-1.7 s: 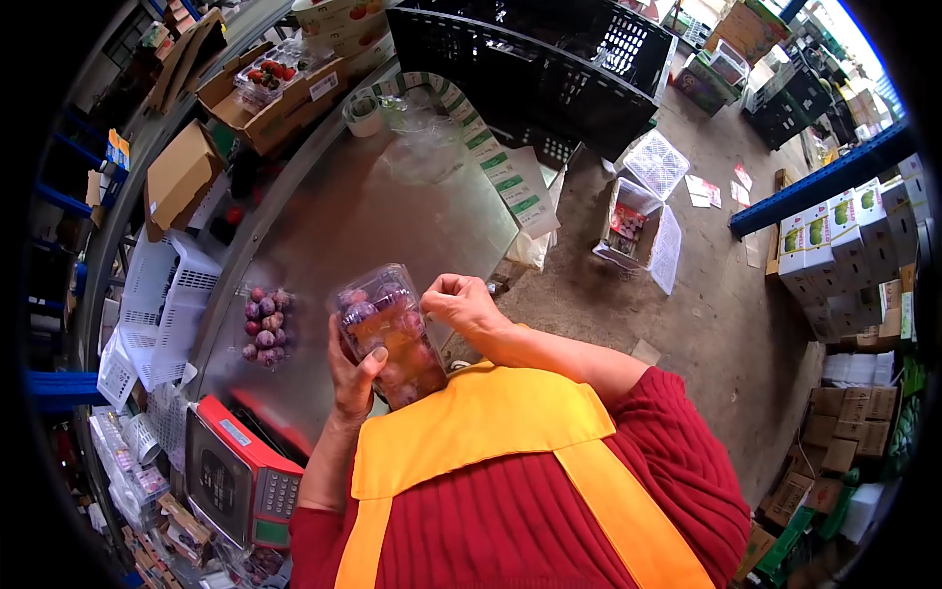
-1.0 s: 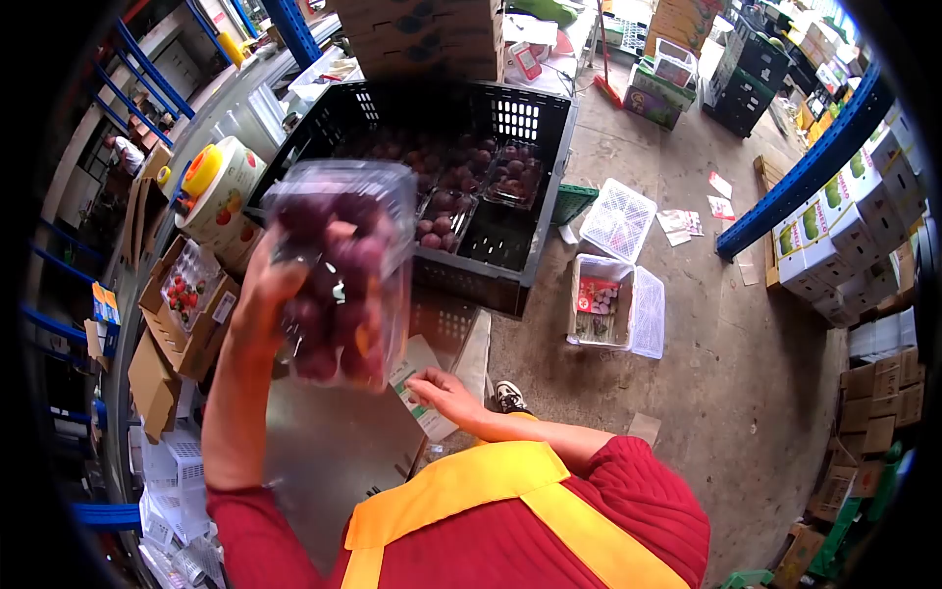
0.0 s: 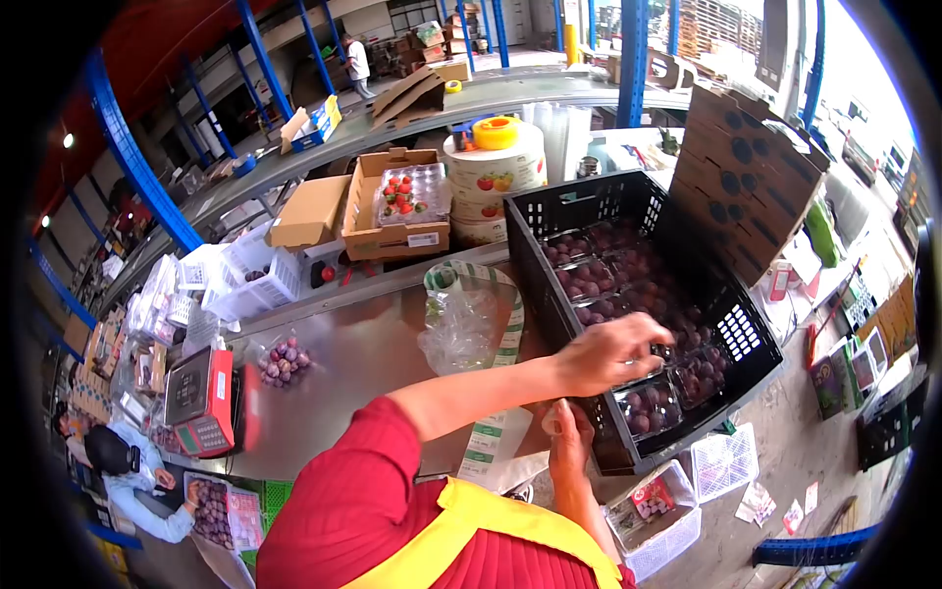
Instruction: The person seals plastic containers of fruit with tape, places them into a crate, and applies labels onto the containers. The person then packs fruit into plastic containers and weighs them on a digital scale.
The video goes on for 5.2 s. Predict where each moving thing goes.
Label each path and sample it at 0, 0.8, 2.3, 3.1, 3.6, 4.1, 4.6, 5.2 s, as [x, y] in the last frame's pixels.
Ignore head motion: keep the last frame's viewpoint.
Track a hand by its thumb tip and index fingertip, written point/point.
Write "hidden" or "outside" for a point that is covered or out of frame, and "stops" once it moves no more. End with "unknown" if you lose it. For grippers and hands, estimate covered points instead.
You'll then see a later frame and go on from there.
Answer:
small clear tape roll: [553, 423] [405, 428] [415, 306] stops
long strip of green and white labels: [508, 342] [508, 342] [483, 375] [523, 325] [501, 330] [495, 295] [521, 291] [483, 320]
green and white label: hidden hidden hidden [560, 337] [563, 237] [546, 247] stops
green and white label: hidden hidden hidden hidden hidden [516, 302] [527, 292] [589, 265]
left hand: [646, 372]/[657, 349] [373, 416]/[370, 412] [429, 354]/[469, 380] [533, 324]/[541, 322] [525, 331]/[517, 318] [520, 293]/[495, 266] [504, 282]/[508, 274] [489, 310]/[489, 302]
right hand: [560, 405]/[554, 404] [383, 416]/[378, 417] [442, 435]/[440, 417] [576, 357]/[571, 346] [560, 241]/[563, 231] [542, 223]/[556, 225] [532, 298]/[528, 278] [588, 259]/[592, 251]

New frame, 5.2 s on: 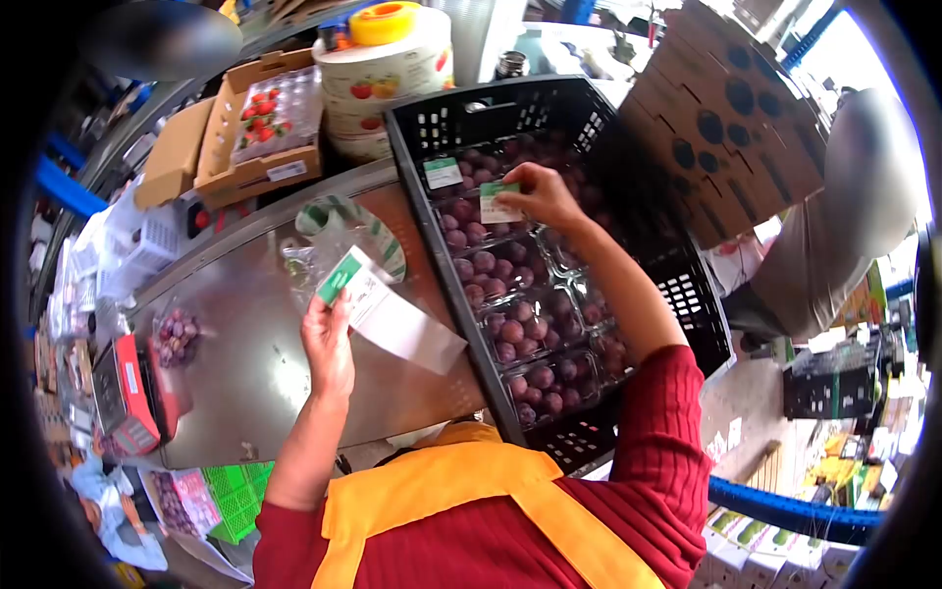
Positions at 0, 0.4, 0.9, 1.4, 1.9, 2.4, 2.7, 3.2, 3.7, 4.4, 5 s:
long strip of green and white labels: [353, 287] [376, 276] [341, 279] [364, 311] [326, 305] [383, 306] [376, 305] [394, 332] [382, 325] [408, 341] [464, 348]
green and white label: [500, 202] [467, 221] stops
green and white label: hidden [387, 300] [382, 318] [376, 342] [509, 227] [491, 277] stops
green and white label: hidden hidden hidden hidden hidden [389, 323] [387, 325] [415, 340] [528, 338] hidden hidden
green and white label: hidden hidden hidden hidden hidden hidden hidden hidden [379, 320] [449, 370] [485, 394]
left hand: [344, 295]/[346, 281] [385, 309]/[351, 263] [335, 302]/[336, 279] [366, 299]/[378, 283] [317, 307]/[321, 295] [382, 334]/[366, 289] [388, 351]/[367, 308] [409, 318]/[417, 300] [367, 322]/[372, 308] [416, 346]/[421, 316] [450, 334]/[461, 327]
right hand: [498, 197]/[505, 184] [471, 215]/[485, 186] [376, 304]/[379, 273] [402, 345]/[387, 339] [527, 226]/[528, 217] [496, 248]/[513, 229] [408, 325]/[434, 302] [451, 373]/[435, 381] [537, 338]/[542, 320] [458, 363]/[466, 329] [511, 389]/[511, 371]

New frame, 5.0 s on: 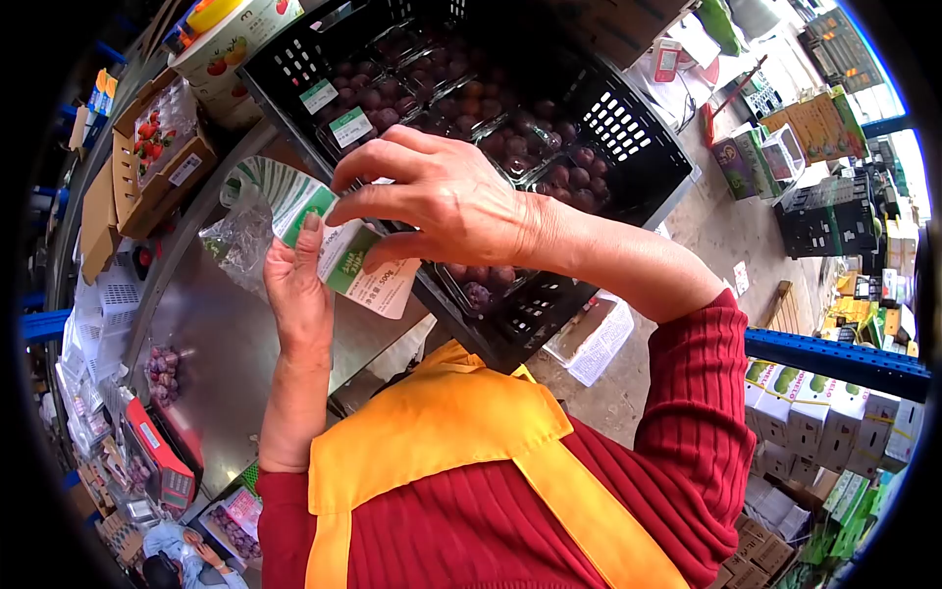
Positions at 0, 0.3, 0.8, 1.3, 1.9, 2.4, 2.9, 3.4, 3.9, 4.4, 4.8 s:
long strip of green and white labels: [321, 228] [301, 230] [293, 229] [302, 233] [308, 217] [307, 199] [290, 217] [315, 211] [304, 207] [286, 200] [296, 208]
green and white label: [369, 271] [342, 258] [476, 278] stops
green and white label: hidden hidden [293, 229] [330, 253] [391, 190] [570, 189] stops
green and white label: hidden hidden hidden hidden hidden [294, 192] [323, 235] [401, 192] [518, 136] stops
green and white label: hidden hidden hidden hidden hidden hidden hidden hidden [307, 209] [311, 215] [317, 239]
left hand: [312, 223]/[325, 213] [295, 222]/[309, 212] [278, 229]/[290, 218] [328, 254]/[313, 218] [286, 212]/[296, 206] [285, 197]/[293, 190] [285, 222]/[305, 202] [311, 213]/[322, 205] [296, 211]/[306, 201] [285, 202]/[296, 184] [295, 207]/[309, 197]
right hand: [381, 251]/[362, 229] [369, 259]/[360, 250] [485, 274]/[484, 255] [333, 227]/[351, 195] [428, 163]/[430, 152] [568, 189]/[570, 163] [336, 225]/[324, 194] [385, 205]/[378, 192] [519, 145]/[516, 119] [327, 200]/[315, 167] [345, 231]/[336, 222]

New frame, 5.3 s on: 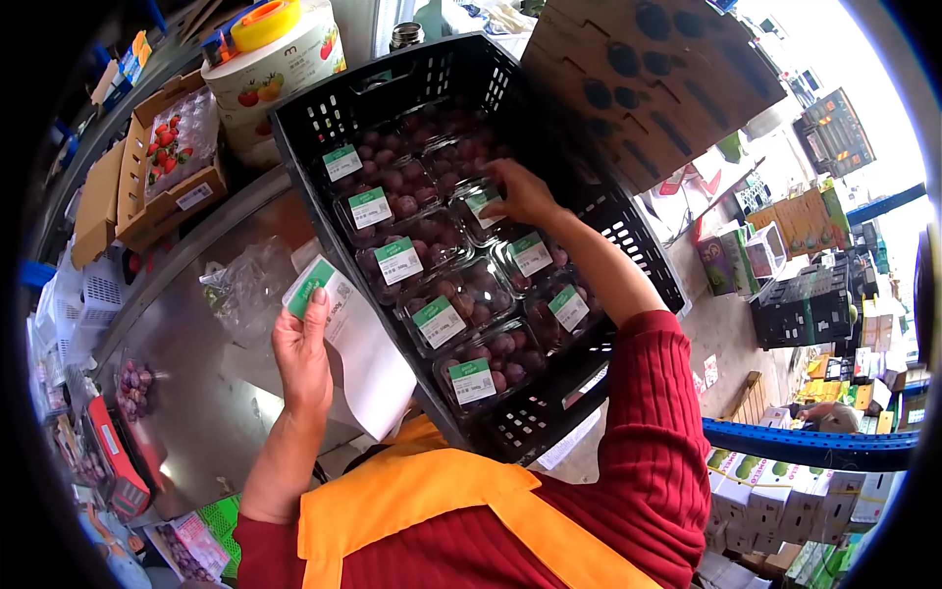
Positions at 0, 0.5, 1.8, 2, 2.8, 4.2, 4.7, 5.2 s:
long strip of green and white labels: [324, 297] [303, 314] [296, 269] [295, 292] [323, 283] [167, 525] [198, 555] [217, 556]
green and white label: [322, 296] [354, 327] [442, 174] [452, 159] [452, 159] hidden hidden hidden
green and white label: hidden hidden [320, 288] [325, 315] [440, 110] hidden hidden hidden
left hand: [316, 298]/[324, 285] [298, 306]/[312, 289] [306, 289]/[298, 254] [278, 286]/[292, 272] [316, 285]/[319, 275] [159, 534]/[142, 513] [214, 561]/[190, 540] [232, 563]/[204, 541]
right hand: [492, 198]/[499, 175] [351, 327]/[333, 296] [338, 271]/[346, 248] [338, 303]/[320, 272] [434, 110]/[440, 93] [191, 530]/[191, 523] [190, 563]/[190, 553] [192, 551]/[198, 542]

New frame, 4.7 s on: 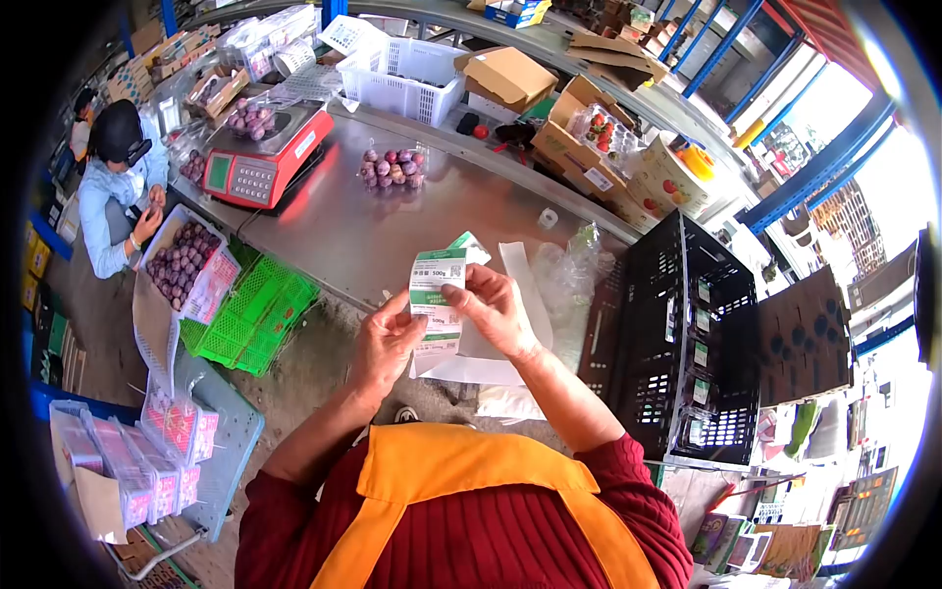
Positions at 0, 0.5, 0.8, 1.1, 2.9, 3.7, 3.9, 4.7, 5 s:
long strip of green and white labels: [437, 297] [448, 314] [473, 321] [495, 240] hidden [603, 270] [591, 323] [585, 306] [585, 306]
clear clamshell of plums: [393, 168] [393, 168] [393, 168] [393, 168] [393, 168] [393, 168] [393, 168] [391, 176] [375, 179]
left hand: [426, 320]/[424, 282] [451, 343]/[440, 301] [481, 391]/[486, 368] [416, 400]/[423, 389] unknown
right hand: [451, 290]/[445, 286] [492, 291]/[471, 295] [495, 284]/[487, 281] [564, 136]/[550, 120] unknown

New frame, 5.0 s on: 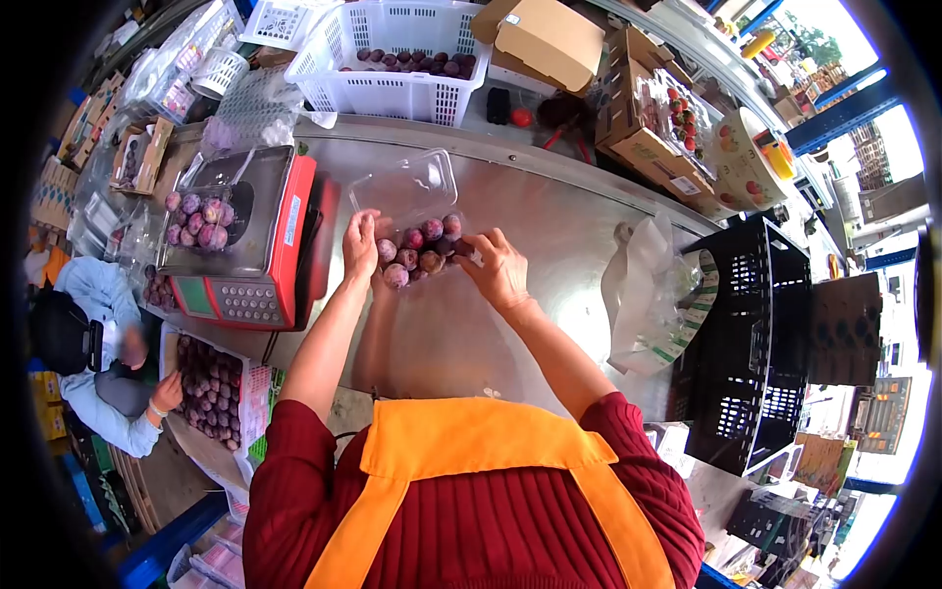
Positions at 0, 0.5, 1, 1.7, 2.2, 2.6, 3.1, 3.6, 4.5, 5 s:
clear clamshell of plums: [419, 249] [426, 251] [442, 245] [464, 300] [523, 316] [524, 330] [546, 367] [532, 369] [548, 365] [553, 364]
left hand: [369, 214]/[376, 214] [380, 276]/[397, 245] [427, 258]/[435, 226] [429, 311]/[407, 291] [498, 366]/[487, 297] [503, 391]/[494, 319] [506, 389]/[539, 414] [492, 395]/[514, 416] [524, 391]/[531, 407] [530, 385]/[539, 391]
right hand: [461, 256]/[472, 240] [479, 237]/[481, 232] [480, 236]/[473, 242] [513, 313]/[519, 312] [579, 350]/[591, 324] [575, 360]/[590, 331] [594, 337]/[617, 344] [585, 338]/[604, 347] [599, 350]/[616, 354] [603, 352]/[621, 350]

